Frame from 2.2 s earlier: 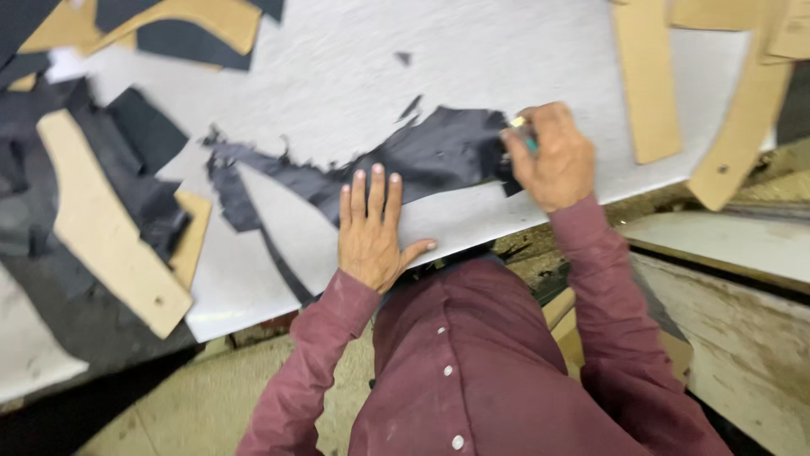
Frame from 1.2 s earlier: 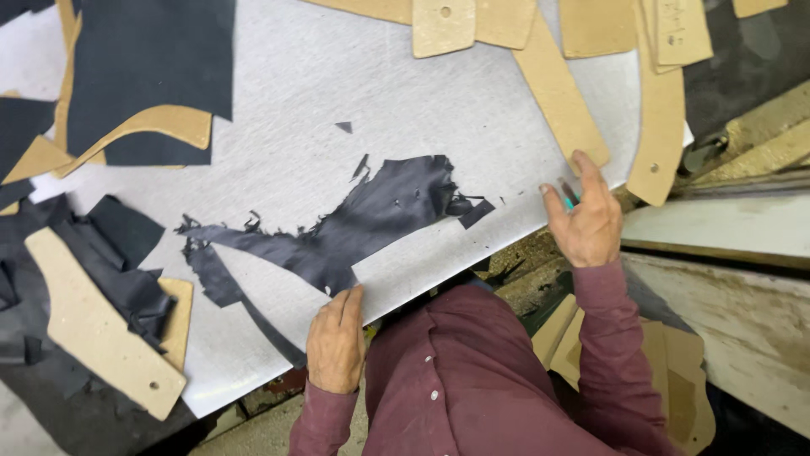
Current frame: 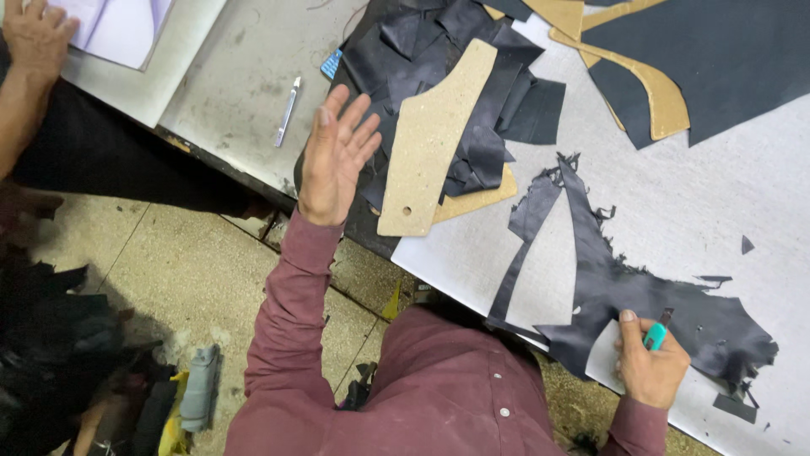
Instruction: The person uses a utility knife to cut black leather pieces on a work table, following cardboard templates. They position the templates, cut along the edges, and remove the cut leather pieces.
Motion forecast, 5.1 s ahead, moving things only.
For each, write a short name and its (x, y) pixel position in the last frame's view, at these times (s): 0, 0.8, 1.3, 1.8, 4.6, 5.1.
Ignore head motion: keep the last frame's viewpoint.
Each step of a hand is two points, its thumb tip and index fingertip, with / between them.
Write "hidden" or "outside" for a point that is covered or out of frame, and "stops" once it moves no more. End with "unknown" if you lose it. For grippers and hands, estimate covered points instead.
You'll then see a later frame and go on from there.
teal utility knife: (657, 333) (664, 346) (661, 357) (664, 375) hidden hidden
left hand: (323, 115)/(341, 87) (505, 23)/outside unknown
right hand: (627, 314)/(624, 326) (632, 317)/(620, 342) (628, 326)/(614, 350) (633, 337)/(625, 368) unknown

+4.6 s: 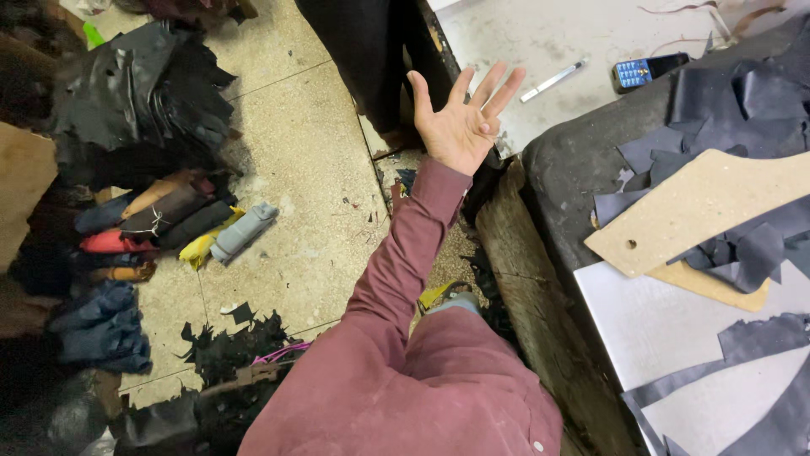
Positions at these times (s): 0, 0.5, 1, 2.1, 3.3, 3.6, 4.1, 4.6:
ragged black leather remnant: (759, 348) (759, 348) (759, 348) (759, 348) outside outside outside outside
left hand: (404, 76)/(466, 66) (413, 60)/(474, 59) (448, 130)/(500, 122) (716, 425)/(730, 419) (687, 455)/(784, 413) outside/(784, 412) (751, 420)/(794, 409) (761, 421)/(803, 410)

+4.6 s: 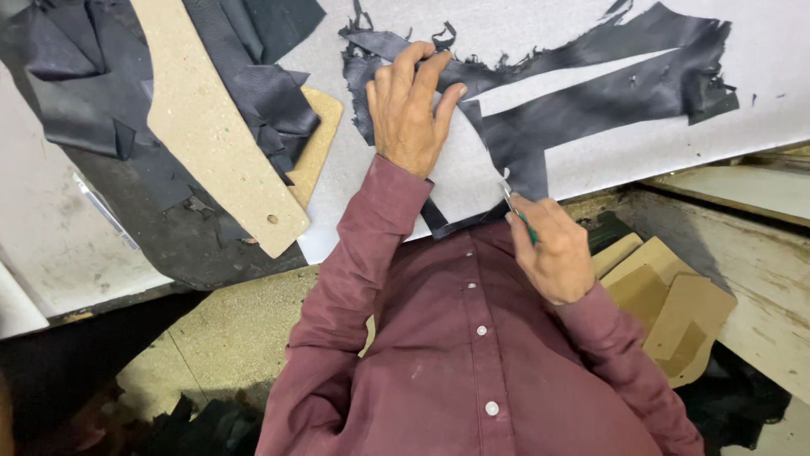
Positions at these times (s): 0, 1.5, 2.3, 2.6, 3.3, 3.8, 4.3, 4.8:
teal utility knife: (521, 218) (660, 71) (613, 159) (601, 169) (635, 136) (622, 124) (709, 106) (628, 146)
rectangular black leather strip: (582, 109) (587, 109) (425, 201) (475, 155) (540, 137) (516, 140) (531, 141) (535, 138)
left hand: (461, 88)/(447, 53) (518, 119)/(505, 109) (408, 192)/(400, 153) (463, 185)/(491, 153) (469, 157)/(463, 112) (490, 181)/(485, 144) (482, 187)/(478, 148) (491, 161)/(475, 127)
right hand: (517, 212)/(520, 190) (661, 88)/(670, 72) (581, 146)/(605, 125) (581, 163)/(602, 138) (622, 136)/(627, 128) (534, 131)/(513, 114) (623, 122)/(601, 102) (610, 140)/(632, 124)

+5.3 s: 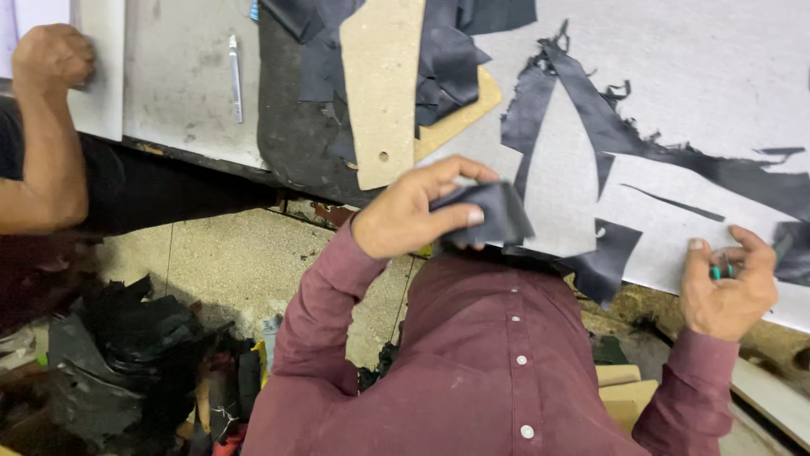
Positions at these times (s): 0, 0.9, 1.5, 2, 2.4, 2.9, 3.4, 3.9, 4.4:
teal utility knife: (721, 270) (666, 297) (806, 273) (737, 270) (626, 245) (799, 284) (666, 359) outside outside
ragged black leather remnant: (645, 149) (645, 149) (656, 157) (534, 182) (563, 192) hidden hidden hidden hidden
rectangular black leather strip: (491, 213) (361, 25) stops
small black leather offcut: hidden hidden hidden (791, 254) (791, 254) (794, 247) (593, 360) hidden hidden
left hand: (476, 214)/(490, 182) (488, 208)/(477, 168) (636, 165)/(643, 126) (506, 130)/(480, 100) (537, 152)/(542, 139) (601, 256)/(615, 177) (656, 239)/(665, 160) (774, 95)/(795, 50) (777, 62)/(803, 35)
right hand: (700, 256)/(729, 245) (661, 271)/(686, 265) (786, 260)/outside (697, 246)/(723, 219) (605, 249)/(616, 242) (774, 266)/outside (643, 356)/(640, 343) outside outside

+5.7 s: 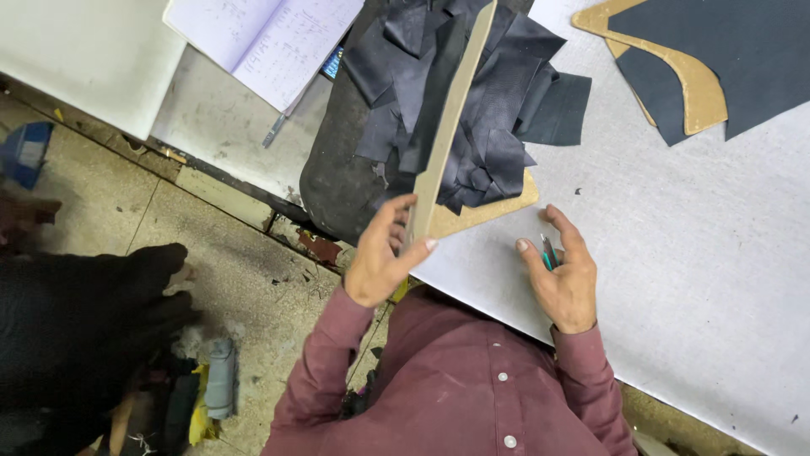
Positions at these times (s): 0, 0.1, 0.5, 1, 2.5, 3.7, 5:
teal utility knife: (549, 255) (544, 258) (608, 279) (624, 289) (618, 288) (537, 291) (647, 344)
pale wide cardboard template: (451, 127) (474, 140) (590, 190) (617, 215) (613, 210) (495, 64) (495, 64)
pile of black leather pieces: (449, 108) (449, 108) (449, 108) (456, 74) (463, 53) (412, 70) (412, 70)
left hand: (434, 246)/(408, 195) (459, 267)/(426, 207) (501, 237)/(465, 165) (470, 171)/(468, 100) outside (474, 248)/(461, 208) (536, 361)/(510, 292)
right hand: (526, 246)/(549, 211) (524, 247)/(536, 214) (584, 251)/(597, 237) (607, 265)/(620, 260) (601, 265)/(617, 257) (550, 250)/(526, 224) (631, 343)/(618, 345)

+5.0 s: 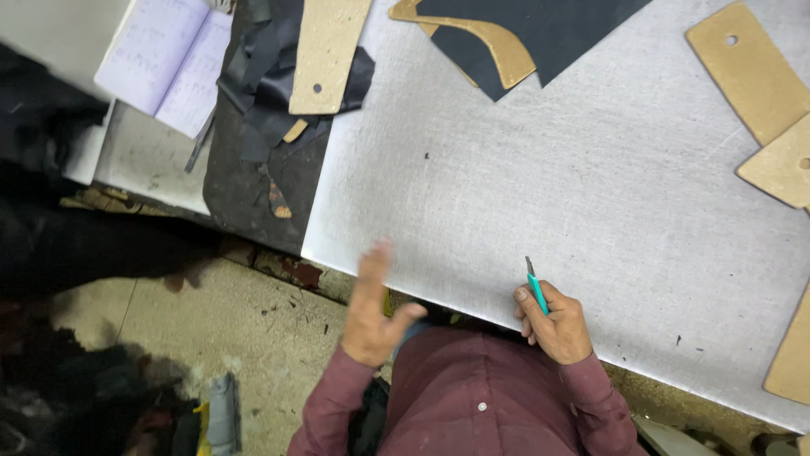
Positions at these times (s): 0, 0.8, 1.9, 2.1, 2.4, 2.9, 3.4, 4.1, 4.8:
teal utility knife: (537, 291) (526, 324) outside outside (573, 413) (495, 238) (481, 233) (479, 232) (487, 217)
left hand: (406, 313)/(376, 254) (417, 361)/(404, 317) outside/(406, 419) outside/(421, 423) (385, 357)/(375, 321) (315, 306)/(228, 319) (424, 369)/(356, 395) outside outside
right hand: (520, 292)/(514, 297) (512, 320)/(513, 314) outside outside (553, 400)/(562, 403) (482, 239)/(487, 239) (469, 245)/(471, 244) (468, 245)/(469, 241) (472, 231)/(478, 233)

